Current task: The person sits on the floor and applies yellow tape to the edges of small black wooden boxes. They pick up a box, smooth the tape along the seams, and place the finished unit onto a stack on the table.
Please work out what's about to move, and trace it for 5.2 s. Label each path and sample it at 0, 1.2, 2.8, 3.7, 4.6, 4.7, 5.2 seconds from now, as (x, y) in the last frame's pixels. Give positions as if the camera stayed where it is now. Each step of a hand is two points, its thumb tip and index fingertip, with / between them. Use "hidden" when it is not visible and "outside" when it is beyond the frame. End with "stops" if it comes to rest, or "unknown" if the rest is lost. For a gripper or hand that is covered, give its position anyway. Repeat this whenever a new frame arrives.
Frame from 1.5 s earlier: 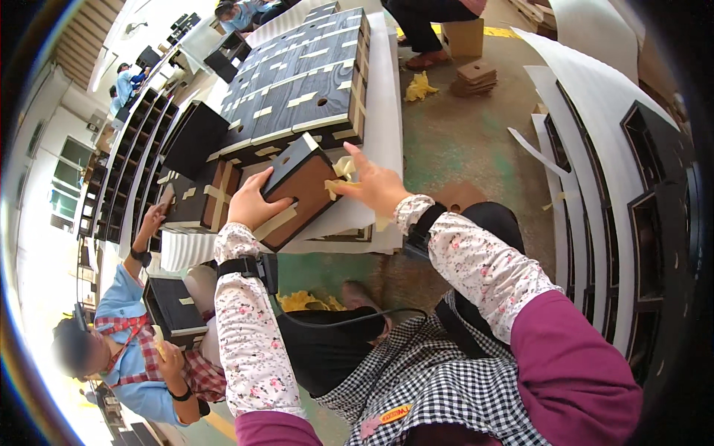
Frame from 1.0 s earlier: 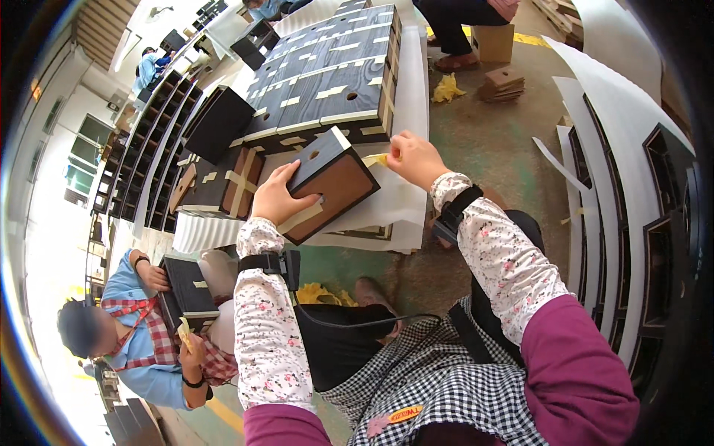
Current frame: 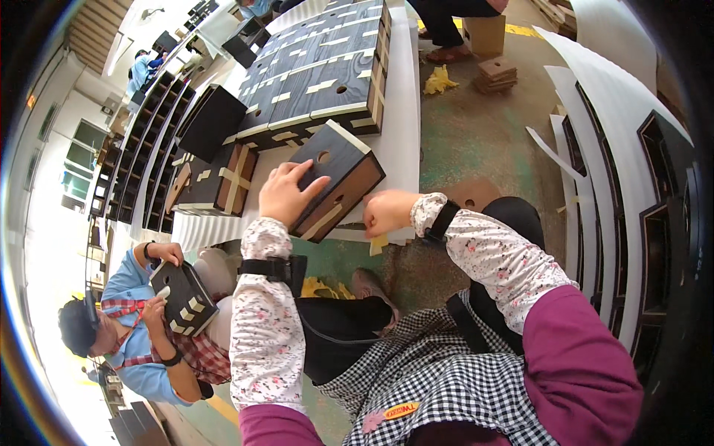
small black wooden box: (330, 176) (309, 186) (295, 175) stops
brown panel with a hole: (340, 198) (333, 193) (314, 198) (361, 244) (475, 189) stops
wad of yellow masking tape: (378, 240) (351, 272) (379, 260) (423, 186) (492, 138) (486, 140) (385, 179)
left hand: (327, 183)/(305, 163) (282, 183)/(265, 184) (290, 211)/(276, 193) (360, 260)/(362, 250) (459, 188)/(455, 171) (458, 163)/(459, 153) (353, 180)/(357, 175)
right hand: (368, 236)/(378, 228) (360, 278)/(360, 272) (364, 240)/(371, 226) (408, 151)/(424, 153) (492, 100)/(493, 114) (483, 105)/(484, 118) (396, 158)/(394, 162)

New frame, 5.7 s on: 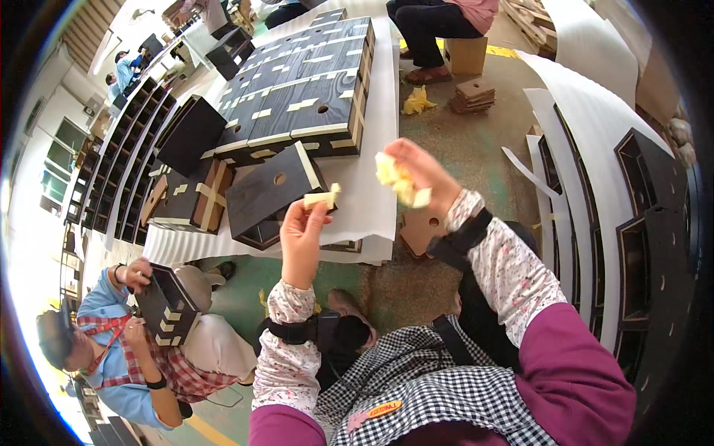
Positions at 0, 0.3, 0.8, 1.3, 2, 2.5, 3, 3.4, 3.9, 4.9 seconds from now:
small black wooden box: (276, 195) (276, 195) (276, 195) (276, 195) (292, 199) (298, 196) (290, 197) (289, 197) stops
wad of yellow masking tape: (397, 181) (360, 203) (370, 220) (357, 212) (409, 214) (396, 216) (395, 221) (392, 220) (388, 218) (327, 183)
left hand: (322, 206)/(327, 204) (347, 211)/(349, 200) (351, 224)/(359, 210) (331, 210)/(338, 215) (269, 206)/(280, 206) (308, 195)/(298, 192) (327, 182)/(318, 178) (326, 181)/(318, 178) (327, 183)/(317, 183) (314, 213)/(293, 183)
right hand: (388, 151)/(385, 158) (357, 186)/(346, 179) (359, 180)/(347, 196) (361, 218)/(352, 203) (364, 176)/(357, 190) (367, 177)/(357, 183) (366, 188)/(354, 191) (367, 181)/(357, 185) (363, 177)/(355, 186) (334, 196)/(330, 191)

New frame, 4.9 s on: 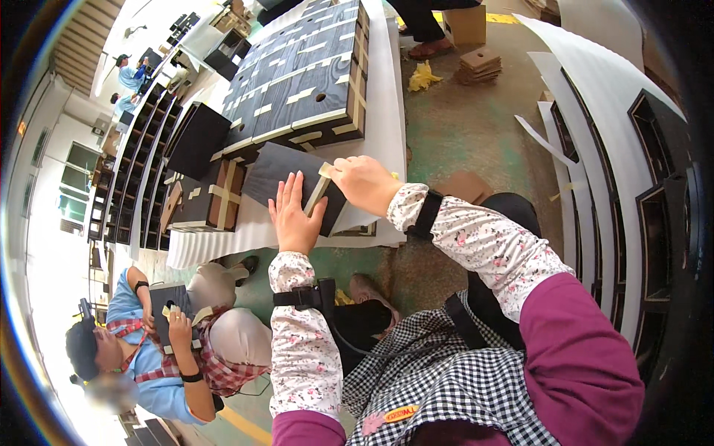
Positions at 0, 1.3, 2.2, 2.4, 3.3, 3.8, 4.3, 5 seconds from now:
small black wooden box: (292, 185) (299, 179) (298, 176) (299, 181) (268, 221) (294, 192) (306, 188) (301, 187)
wad of yellow masking tape: (330, 171) (347, 242) (389, 204) (381, 199) (372, 224) (377, 211) (379, 207) (363, 209)
left hand: (323, 202)/(299, 174) (323, 221)/(303, 175) (333, 193)/(298, 162) (328, 196)/(291, 171) (250, 250)/(259, 241) (305, 227)/(300, 211) (296, 223)/(303, 222) (342, 180)/(335, 174)
right hand: (338, 183)/(335, 178) (331, 199)/(333, 215) (368, 156)/(360, 171) (367, 155)/(360, 168) (345, 184)/(340, 198) (356, 165)/(345, 174) (361, 163)/(352, 172) (353, 168)/(346, 175)

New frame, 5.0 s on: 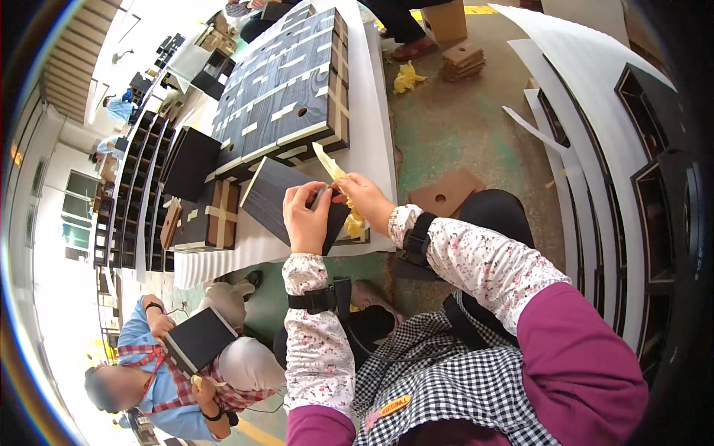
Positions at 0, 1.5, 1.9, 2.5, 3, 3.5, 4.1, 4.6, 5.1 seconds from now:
wad of yellow masking tape: (353, 219) (373, 170) (346, 261) (319, 184) (350, 194) (334, 209) (364, 200) (362, 207) (366, 206)
left hand: (328, 192)/(321, 187) (323, 219)/(289, 187) (320, 208)/(284, 183) (322, 203)/(285, 180) (319, 201)/(303, 172) (319, 199)/(304, 172) (323, 186)/(312, 171) stops
right hand: (339, 179)/(334, 186) (333, 191)/(328, 185) (367, 257)/(360, 258) (337, 195)/(331, 194) (334, 152)/(333, 173) (329, 174)/(325, 181) (351, 159)/(351, 163) (347, 169)/(346, 171) (349, 169)/(348, 172)

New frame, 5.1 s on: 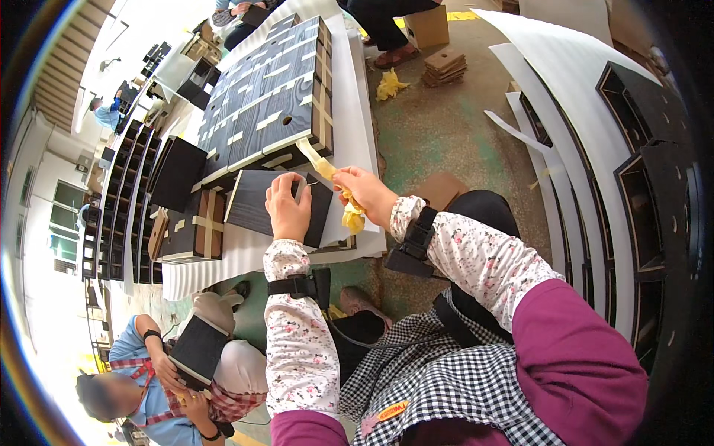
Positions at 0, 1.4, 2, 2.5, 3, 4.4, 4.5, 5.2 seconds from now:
wad of yellow masking tape: (351, 212) (296, 198) (299, 173) (380, 250) (340, 306) (320, 154) (320, 155) (340, 281)
left hand: (307, 190)/(298, 179) (308, 209)/(282, 186) (309, 207)/(282, 184) (314, 208)/(283, 183) (311, 237)/(284, 187) (316, 225)/(280, 182) stops
right hand: (334, 175)/(333, 178) (312, 191)/(313, 192) (318, 185)/(316, 180) (337, 230)/(331, 225) (359, 310)/(342, 310) (316, 166)/(322, 167) (317, 166)/(324, 168) (350, 277)/(334, 276)

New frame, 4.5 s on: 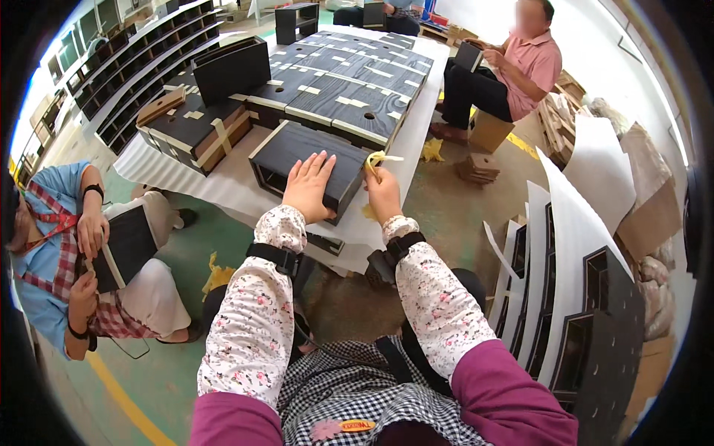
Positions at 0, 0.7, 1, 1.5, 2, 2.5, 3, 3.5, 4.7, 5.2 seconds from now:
small black wooden box: (308, 169) (308, 171) (319, 169) (308, 179) (277, 183) (299, 176) (315, 184) (299, 179) (286, 179) (288, 177)
wad of yellow masking tape: (375, 163) (361, 275) (387, 202) (383, 205) (381, 197) (380, 200) (395, 202) (380, 240) (332, 173) (346, 252)
left hand: (330, 214)/(332, 156) (331, 213)/(332, 157) (312, 180)/(288, 155) (279, 177)/(284, 175) (289, 150)/(279, 137) (346, 182)/(329, 148) (326, 218)/(343, 189) (330, 185)/(324, 178) (312, 200)/(303, 163) (314, 200)/(307, 162)
right hand: (367, 170)/(367, 174) (376, 277)/(355, 268) (387, 211)/(373, 191) (375, 201)/(364, 191) (382, 188)/(379, 192) (380, 194)/(380, 193) (397, 190)/(391, 189) (369, 198)/(366, 205) (332, 188)/(330, 177) (335, 209)/(329, 206)

